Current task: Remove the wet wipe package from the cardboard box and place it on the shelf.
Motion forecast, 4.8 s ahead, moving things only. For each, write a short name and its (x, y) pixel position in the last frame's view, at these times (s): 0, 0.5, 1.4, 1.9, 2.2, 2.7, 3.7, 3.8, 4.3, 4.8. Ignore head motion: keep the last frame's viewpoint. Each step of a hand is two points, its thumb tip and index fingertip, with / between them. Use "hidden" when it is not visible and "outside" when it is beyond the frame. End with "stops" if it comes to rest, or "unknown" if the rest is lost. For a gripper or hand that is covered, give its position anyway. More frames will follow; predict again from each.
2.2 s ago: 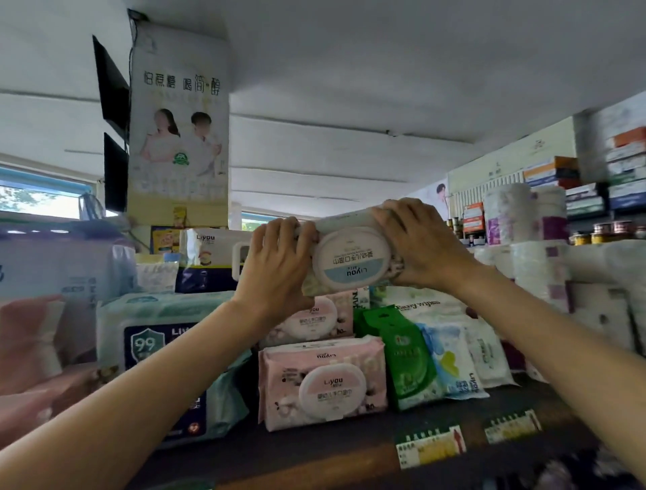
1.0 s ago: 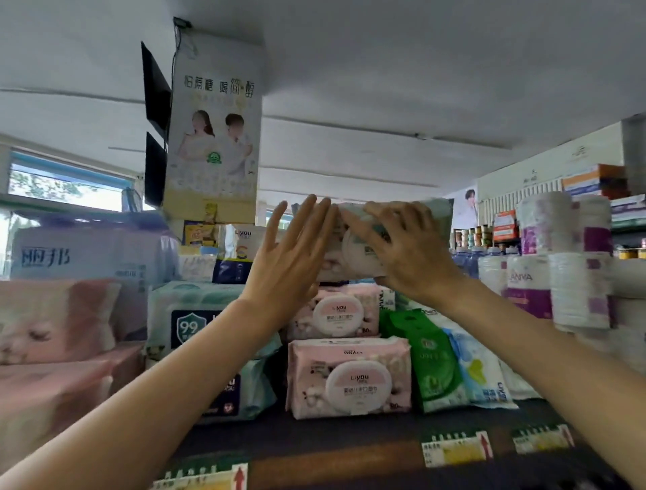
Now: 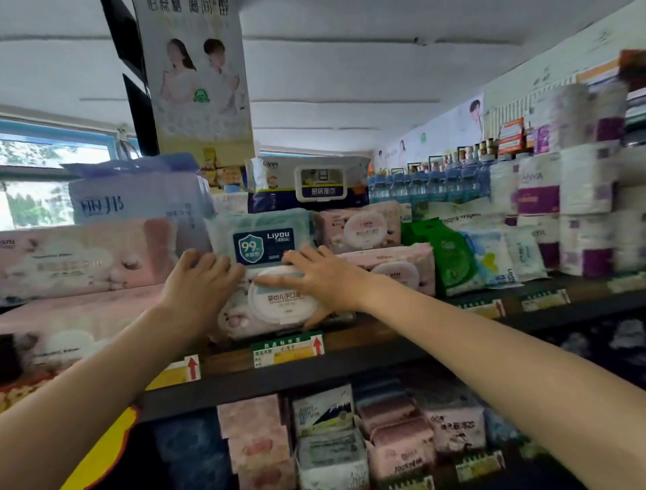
pink wipes pack with oval lid: hidden hidden hidden hidden hidden hidden (469, 95) (404, 101) (271, 231) (292, 218)
left hand: (229, 327)/(242, 262) (408, 300)/(391, 280) unknown
right hand: (303, 320)/(258, 269) (441, 296)/(413, 254) unknown

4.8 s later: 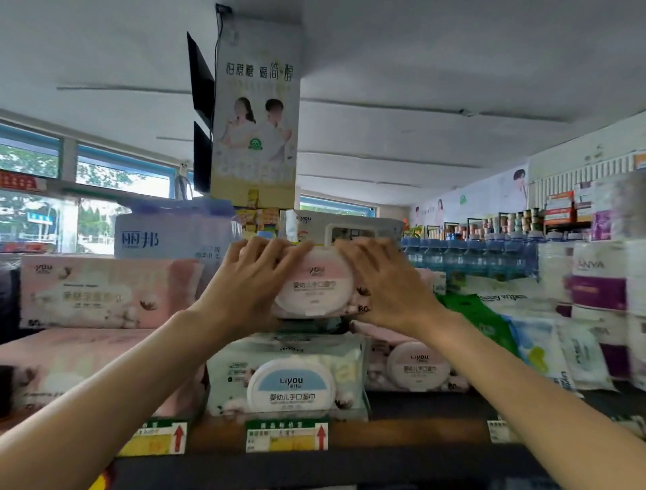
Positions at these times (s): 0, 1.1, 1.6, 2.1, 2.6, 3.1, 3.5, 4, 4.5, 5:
pink wipes pack with oval lid: (315, 283) (402, 304) (391, 294) stops
pink wipes pack with oval lid: hidden hidden hidden hidden hidden hidden hidden outside (551, 361) (452, 351)
left hand: (288, 332)/(296, 246) (395, 327)/(415, 262) outside unknown
right hand: (336, 315)/(339, 241) (436, 329)/(429, 267) outside unknown

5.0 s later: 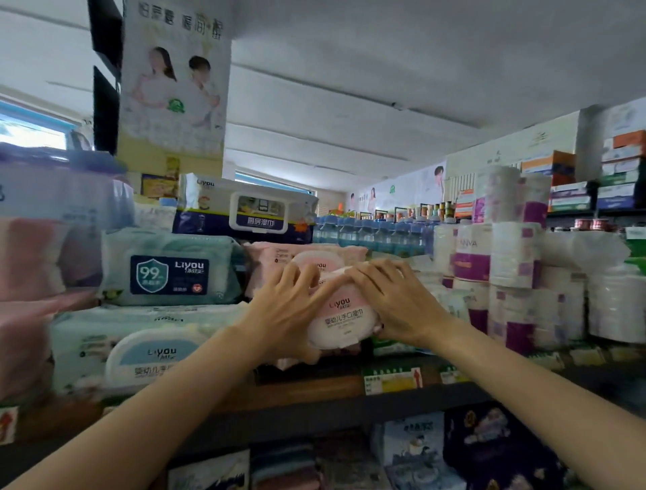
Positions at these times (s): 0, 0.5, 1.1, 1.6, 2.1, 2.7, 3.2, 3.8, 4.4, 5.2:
pink wipes pack with oval lid: (338, 315) (321, 340) (327, 346) stops
small white baby wipes packet: hidden hidden hidden hidden hidden hidden hidden hidden outside (483, 321)
small white baby wipes packet: hidden hidden hidden hidden hidden hidden hidden hidden outside (483, 322)
left hand: (315, 362)/(333, 274) (284, 352)/(321, 299) outside unknown
right hand: (358, 339)/(351, 272) (348, 349)/(314, 293) outside unknown

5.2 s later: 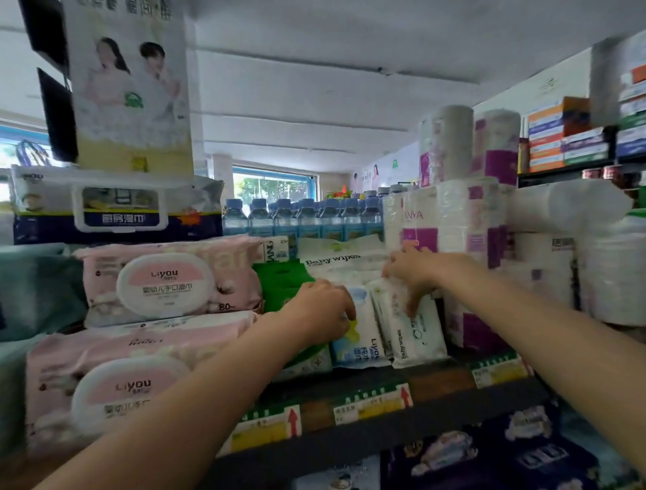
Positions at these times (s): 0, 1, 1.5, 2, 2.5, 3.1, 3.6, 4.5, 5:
teal wipes pack with navy 99 label: hidden hidden hidden hidden hidden hidden (333, 388) (158, 99) (65, 174)

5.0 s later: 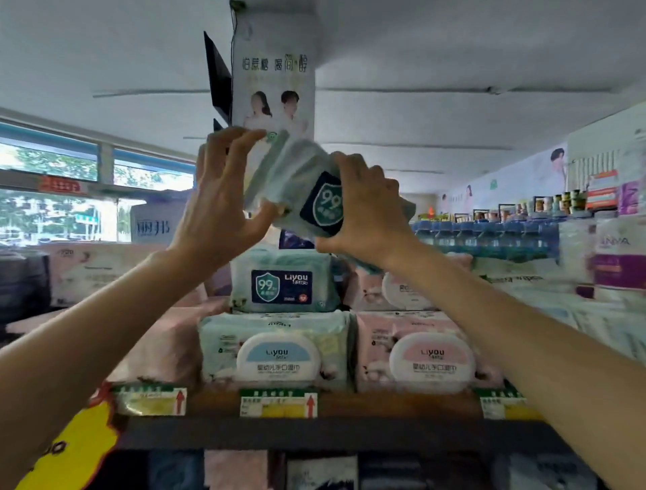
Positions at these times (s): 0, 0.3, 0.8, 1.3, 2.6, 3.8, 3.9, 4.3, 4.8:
pink wipes pack with oval lid: hidden hidden hidden hidden hidden outside outside (578, 241) (453, 288)
teal wipes pack with navy 99 label: (321, 200) (299, 281) (296, 276) stops
left hand: (273, 192)/(267, 138) (249, 284)/(265, 239) (332, 296)/(345, 260) unknown
right hand: (306, 239)/(328, 152) (270, 320)/(252, 244) (361, 281)/(355, 241) unknown

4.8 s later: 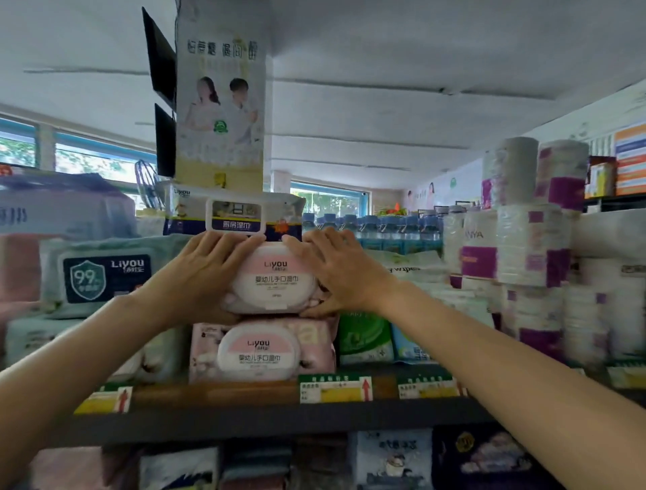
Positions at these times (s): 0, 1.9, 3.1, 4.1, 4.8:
pink wipes pack with oval lid: (273, 279) hidden (314, 277) stops
small white baby wipes packet: hidden hidden outside (417, 335) (417, 336)

